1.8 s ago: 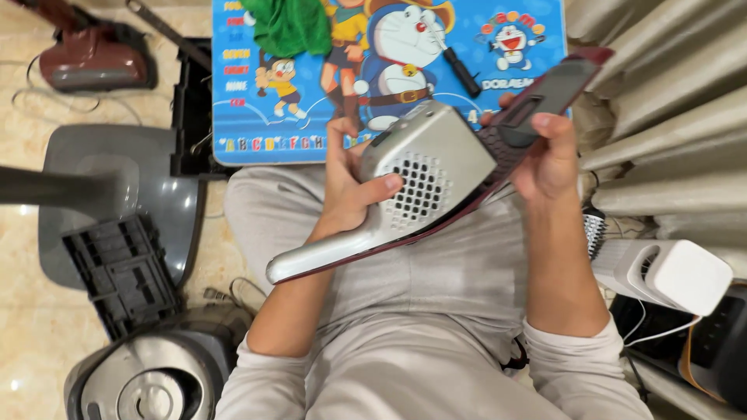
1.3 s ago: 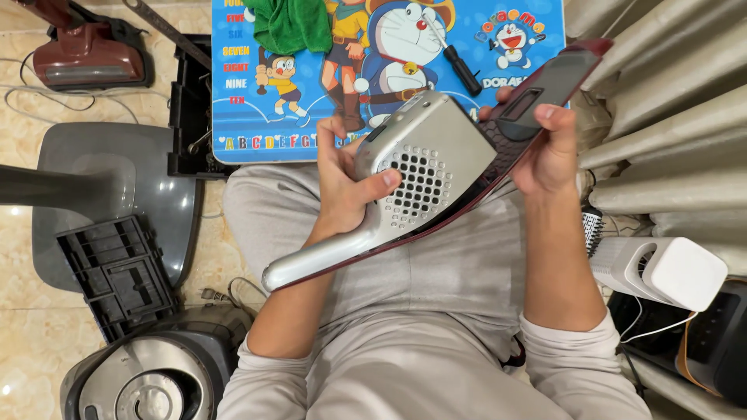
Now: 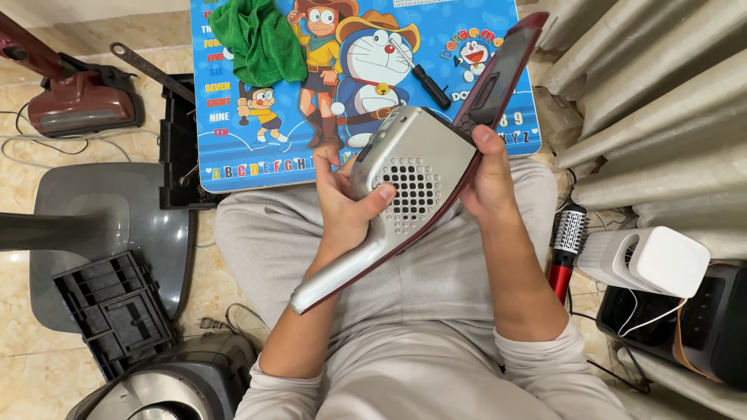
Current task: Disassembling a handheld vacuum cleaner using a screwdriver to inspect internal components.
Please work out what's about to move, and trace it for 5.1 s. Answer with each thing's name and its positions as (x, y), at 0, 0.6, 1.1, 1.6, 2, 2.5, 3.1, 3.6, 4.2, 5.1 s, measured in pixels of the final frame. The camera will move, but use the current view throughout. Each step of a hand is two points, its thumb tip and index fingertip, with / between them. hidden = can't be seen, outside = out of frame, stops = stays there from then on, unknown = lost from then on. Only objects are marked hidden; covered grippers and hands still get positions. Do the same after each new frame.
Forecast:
silver vacuum motor housing: (403, 184) (401, 182) (397, 176) (393, 175) (384, 168) (398, 167) (401, 163) (401, 162) (409, 167) (397, 176)
maroon vacuum cover: (469, 140) (474, 141) (468, 141) (465, 144) (464, 144) (468, 145) (475, 140) (473, 140) (486, 140) (470, 131)
long red and yellow screwdriver: hidden (543, 43) hidden hidden hidden hidden (535, 52) (535, 55) (551, 49) hidden
left hand: (391, 187)/(341, 163) (388, 188)/(333, 166) (386, 178)/(338, 158) (377, 173)/(336, 162) (368, 164)/(338, 158) (384, 165)/(346, 155) (392, 168)/(344, 150) (389, 167)/(340, 151) (394, 172)/(354, 149) (397, 203)/(391, 161)
right hand: (478, 128)/(456, 119) (470, 118)/(465, 117) (471, 111)/(462, 117) (472, 121)/(456, 119) (476, 126)/(460, 113) (477, 118)/(459, 110) (479, 108)/(470, 115) (475, 105)/(472, 112) (488, 102)/(482, 102) (456, 142)/(476, 85)

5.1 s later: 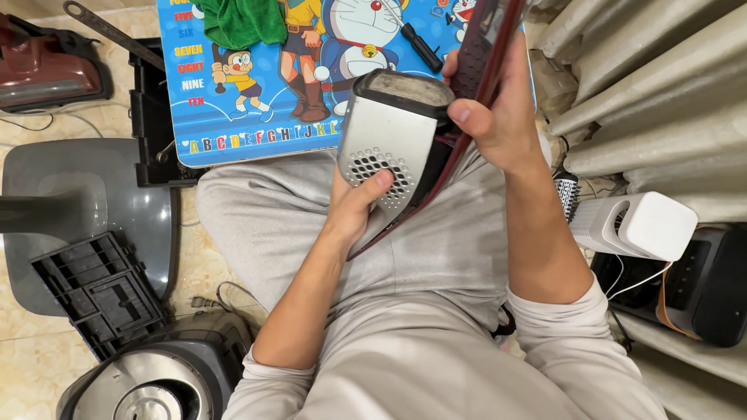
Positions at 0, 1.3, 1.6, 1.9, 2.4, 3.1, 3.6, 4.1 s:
silver vacuum motor housing: (389, 146) (388, 130) (388, 117) (392, 108) (304, 22) (313, 15) (300, 35) (297, 25)
maroon vacuum cover: (467, 93) (475, 53) (481, 50) (478, 39) (476, 10) (442, 45) (391, 53) (366, 58)
black-rimmed vacuum filter: (404, 89) (398, 66) (402, 48) (403, 38) outside outside outside outside
long red and yellow screwdriver: hidden outside outside outside outside outside (442, 7) (425, 38)
left hand: (390, 175)/(382, 131) (399, 146)/(371, 120) (399, 121)/(380, 111) (408, 113)/(376, 105) (306, 33)/(319, 49) outside/(332, 27) (255, 30)/(325, 51) (258, 34)/(312, 55)
right hand: (453, 105)/(474, 42) (444, 66)/(477, 42) (464, 62)/(477, 18) (456, 39)/(477, 10) outside (461, 28)/outside outside/(430, 7) (404, 26)/(426, 29)

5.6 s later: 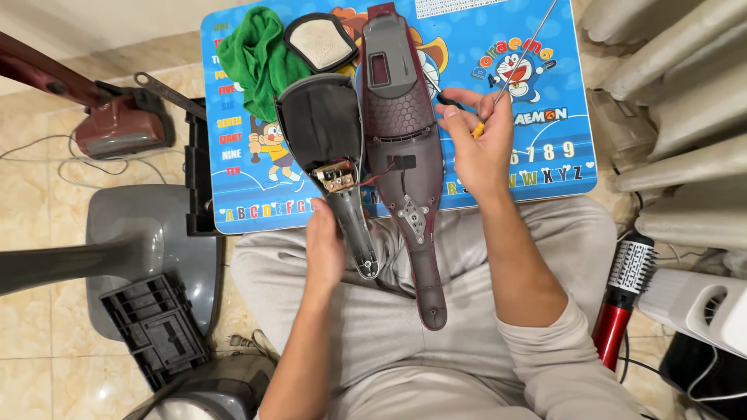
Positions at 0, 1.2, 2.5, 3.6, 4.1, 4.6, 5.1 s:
silver vacuum motor housing: (328, 146) (332, 137) (356, 107) (348, 147) stops
black-rimmed vacuum filter: (320, 42) (320, 42) (320, 42) (320, 42) (320, 42) (330, 43) outside
long red and yellow screwdriver: (482, 126) (436, 168) (442, 166) (546, 156) (611, 127) stops
left hand: (309, 211)/(342, 219) (360, 184)/(349, 187) (328, 128)/(326, 128) (417, 30)/(429, 37) (419, 39)/(415, 23) (340, 57)/outside outside
right hand: (450, 109)/(476, 114) (386, 190)/(430, 156) (406, 182)/(438, 152) (489, 153)/(511, 143) (573, 104)/(604, 121) stops

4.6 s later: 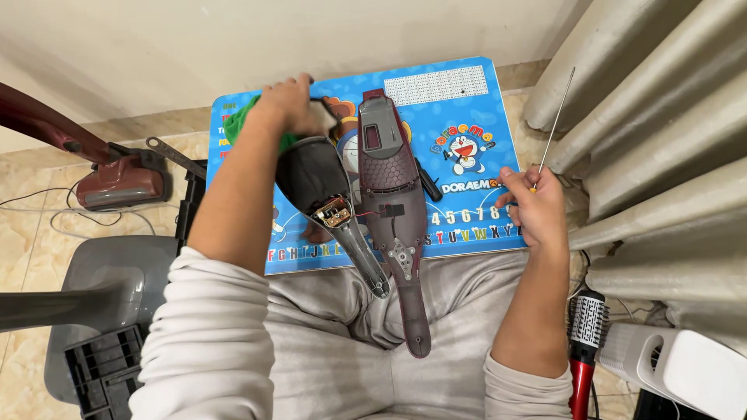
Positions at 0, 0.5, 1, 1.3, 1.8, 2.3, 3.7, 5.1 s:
black-rimmed vacuum filter: (317, 117) (381, 29) (441, 111) (435, 122) stops
long red and yellow screwdriver: (535, 186) (535, 185) (532, 192) (530, 188) (537, 159) (538, 155) (528, 189) (534, 195)
left hand: (326, 127)/(309, 80) (349, 7)/(398, 17) (431, 87)/(422, 96) (436, 64)/(424, 57) (257, 274)/(257, 276) (285, 247)/(279, 248) (303, 187)/(299, 191) (325, 223)/(302, 228)
right hand: (504, 169)/(530, 183) (505, 169)/(529, 182) (505, 171)/(526, 184) (507, 166)/(523, 180) (541, 158)/(524, 155) (541, 153)/(524, 160) (540, 159)/(525, 168) (539, 177)/(532, 159)

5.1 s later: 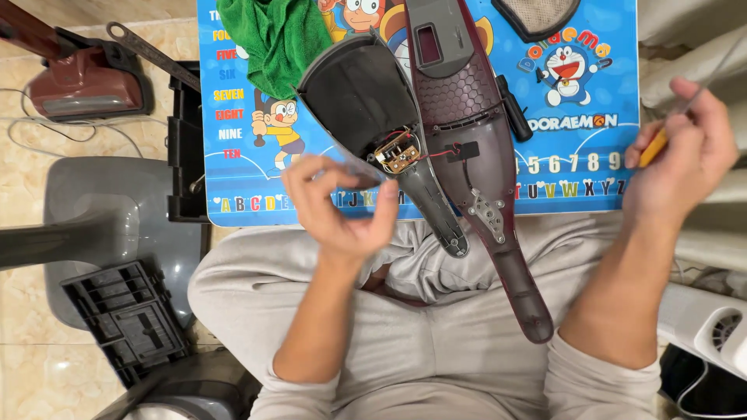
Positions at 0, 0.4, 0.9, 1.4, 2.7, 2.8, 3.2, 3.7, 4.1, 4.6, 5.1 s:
silver vacuum motor housing: (376, 120) (373, 129) (379, 138) (378, 142) (388, 135) (389, 134) (385, 133) (378, 131) (387, 130) (381, 126) (388, 126)
long red and yellow screwdriver: (656, 145) (661, 122) (633, 164) (593, 222) (623, 286) (624, 289) (604, 250) (593, 254) (560, 351) (579, 234) (524, 260)
left hand: (390, 180)/(355, 184) (405, 195)/(371, 186) (406, 195)/(369, 185) (410, 194)/(362, 173) (407, 189)/(363, 163) (408, 188)/(362, 163) (406, 187)/(358, 162) (399, 184)/(354, 159) (403, 185)/(360, 157) stops
right hand: (676, 121)/(670, 92) (671, 122)/(692, 122) unknown

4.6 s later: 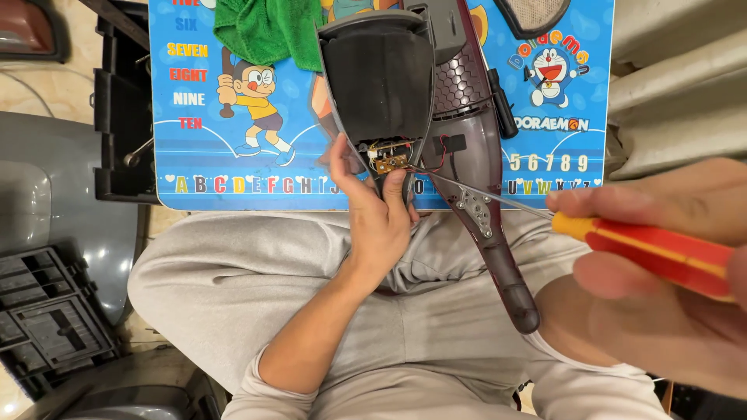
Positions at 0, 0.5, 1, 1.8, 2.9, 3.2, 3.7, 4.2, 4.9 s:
silver vacuum motor housing: (379, 107) (388, 109) (385, 108) (395, 106) (389, 104) (387, 102) (387, 100) (387, 103) (392, 106)
long red and yellow screwdriver: (601, 233) (615, 265) (583, 228) (433, 190) (606, 197) (641, 229) (642, 256) (623, 280) (580, 255)
left hand: (396, 171)/(351, 138) (398, 170)/(352, 137) (396, 168)/(349, 135) (399, 166)/(357, 130) stops
right hand: (572, 274)/(563, 203) (613, 287)/(681, 271) (620, 255)/(612, 249) unknown

